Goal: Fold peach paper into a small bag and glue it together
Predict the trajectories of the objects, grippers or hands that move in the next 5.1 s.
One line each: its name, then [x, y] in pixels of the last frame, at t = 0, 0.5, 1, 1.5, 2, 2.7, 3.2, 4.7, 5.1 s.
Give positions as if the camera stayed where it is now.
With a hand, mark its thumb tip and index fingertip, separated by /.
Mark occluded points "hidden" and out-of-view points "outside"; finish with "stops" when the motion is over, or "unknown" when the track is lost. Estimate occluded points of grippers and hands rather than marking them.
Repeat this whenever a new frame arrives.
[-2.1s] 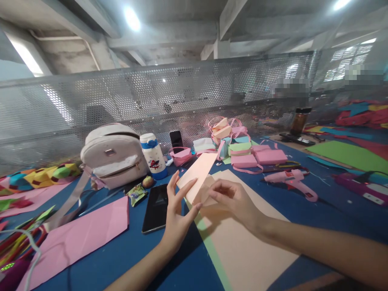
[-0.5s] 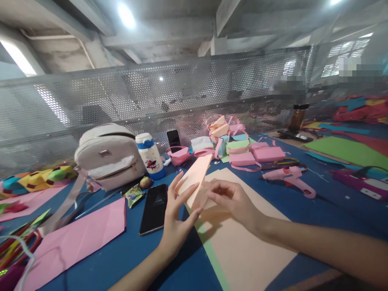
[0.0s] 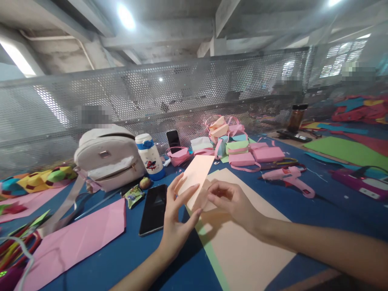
left hand: [200, 206]/[198, 187] [201, 206]/[199, 187] [201, 208]/[201, 190] [201, 204]/[180, 178] [190, 196]/[180, 173] [193, 200]/[184, 175] [199, 206]/[195, 190] [199, 205]/[178, 174] [199, 207]/[179, 174]
right hand: [207, 194]/[210, 198] [204, 195]/[208, 200] [203, 195]/[207, 201] [206, 194]/[209, 198] [208, 189]/[209, 192] [206, 192]/[207, 195] [207, 191]/[210, 195] [208, 185]/[205, 180] [207, 182]/[205, 185]

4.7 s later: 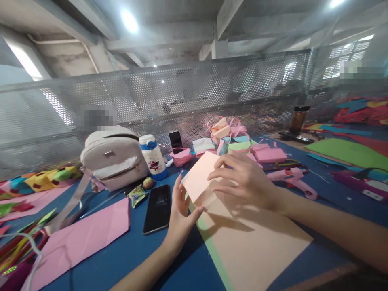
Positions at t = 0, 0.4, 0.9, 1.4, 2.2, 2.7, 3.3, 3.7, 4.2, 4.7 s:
right hand: [211, 185]/[209, 179] [211, 182]/[209, 184] [210, 186]/[208, 187] [210, 186]/[210, 187] [210, 184]/[210, 185] [212, 181]/[210, 183] [215, 181]/[215, 183] [215, 179]/[211, 183] [213, 179]/[213, 184] [208, 186]/[211, 191]

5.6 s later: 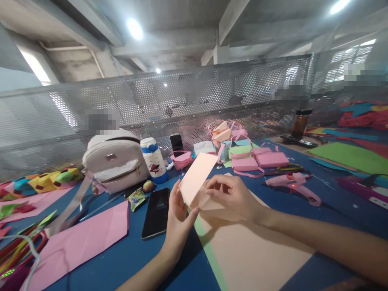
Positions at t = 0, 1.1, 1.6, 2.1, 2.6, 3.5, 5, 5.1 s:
right hand: [205, 191]/[206, 194] [198, 191]/[199, 194] [198, 191]/[198, 192] [194, 202]/[195, 199] [192, 202]/[194, 200] [197, 189]/[195, 194] [190, 203]/[193, 204] [190, 203]/[193, 204]

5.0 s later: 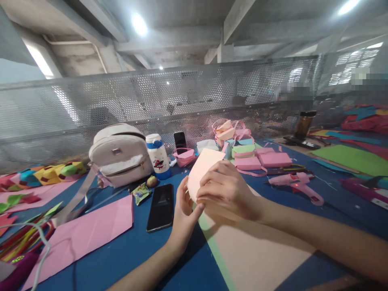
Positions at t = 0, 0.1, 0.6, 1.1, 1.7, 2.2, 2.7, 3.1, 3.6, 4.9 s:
left hand: [203, 200]/[189, 177] [203, 200]/[189, 177] [204, 199]/[189, 177] [204, 199]/[189, 177] [203, 198]/[189, 177] [204, 199]/[189, 177] [205, 198]/[190, 177] [204, 196]/[189, 177] [196, 192]/[183, 177] [194, 188]/[183, 178]
right hand: [198, 196]/[200, 197] [198, 196]/[200, 197] [199, 194]/[200, 197] [199, 194]/[198, 199] [198, 192]/[199, 195] [196, 197]/[198, 200] [198, 191]/[201, 196] [203, 182]/[203, 187] [215, 170]/[215, 180] [214, 164]/[215, 174]

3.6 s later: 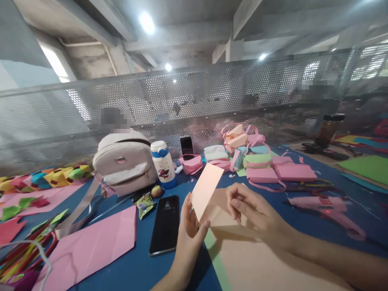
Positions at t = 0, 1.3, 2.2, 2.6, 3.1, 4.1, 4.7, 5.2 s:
folded peach paper bag: [212, 202] [215, 201] [216, 201] [216, 201] [214, 200] [205, 199] stops
right hand: [232, 199]/[232, 210] [228, 186]/[230, 197] [229, 185]/[227, 197] [229, 185]/[226, 198] [234, 184]/[246, 205] [206, 201]/[212, 205] [203, 199]/[206, 203] [205, 193]/[206, 201]

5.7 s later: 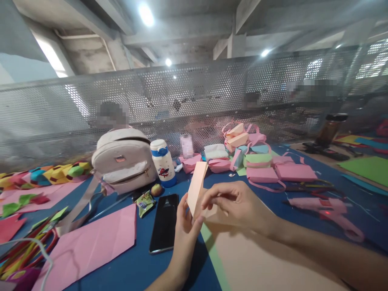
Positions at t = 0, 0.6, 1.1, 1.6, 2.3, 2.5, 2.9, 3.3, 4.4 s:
folded peach paper bag: [201, 198] [207, 198] [207, 199] [198, 187] [215, 195] [217, 194] [219, 192] [218, 185] [225, 211]
left hand: [200, 211]/[189, 194] [202, 216]/[191, 194] [202, 217]/[190, 194] [201, 216]/[188, 195] [215, 217]/[210, 192] [221, 221]/[220, 196] [218, 217]/[222, 201] [216, 207]/[223, 193] [213, 211]/[213, 196]

